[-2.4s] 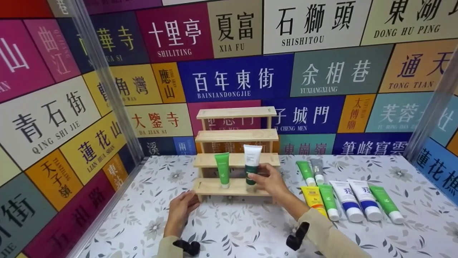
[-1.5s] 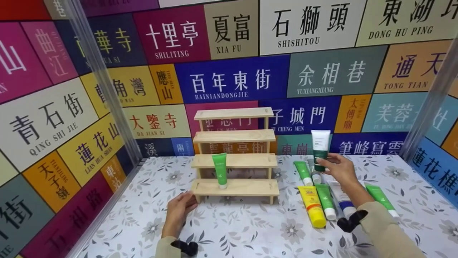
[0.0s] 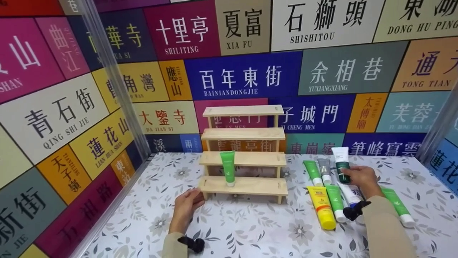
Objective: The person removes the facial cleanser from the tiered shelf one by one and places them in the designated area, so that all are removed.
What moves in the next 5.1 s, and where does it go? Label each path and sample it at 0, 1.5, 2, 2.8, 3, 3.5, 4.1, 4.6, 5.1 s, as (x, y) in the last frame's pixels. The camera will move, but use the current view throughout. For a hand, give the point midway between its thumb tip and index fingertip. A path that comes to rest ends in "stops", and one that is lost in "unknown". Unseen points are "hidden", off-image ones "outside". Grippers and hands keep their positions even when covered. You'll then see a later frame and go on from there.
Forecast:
right hand: (351, 166) (331, 143) (300, 142) (259, 147) (250, 150) (238, 160) (236, 166) (234, 169) (235, 170)

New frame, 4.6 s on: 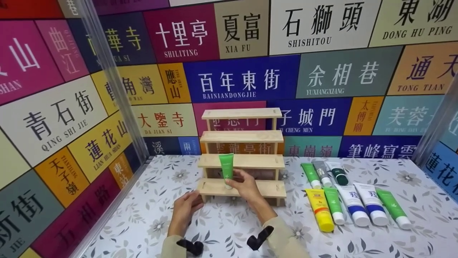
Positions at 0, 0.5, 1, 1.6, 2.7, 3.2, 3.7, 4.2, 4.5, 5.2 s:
light green cleanser tube: (228, 171) (228, 171) (241, 161) (268, 142) (333, 158) (353, 157) (357, 161) (361, 165) (360, 165) (356, 171)
right hand: (232, 172) (234, 172) (245, 165) (270, 148) (339, 160) (359, 159) unknown

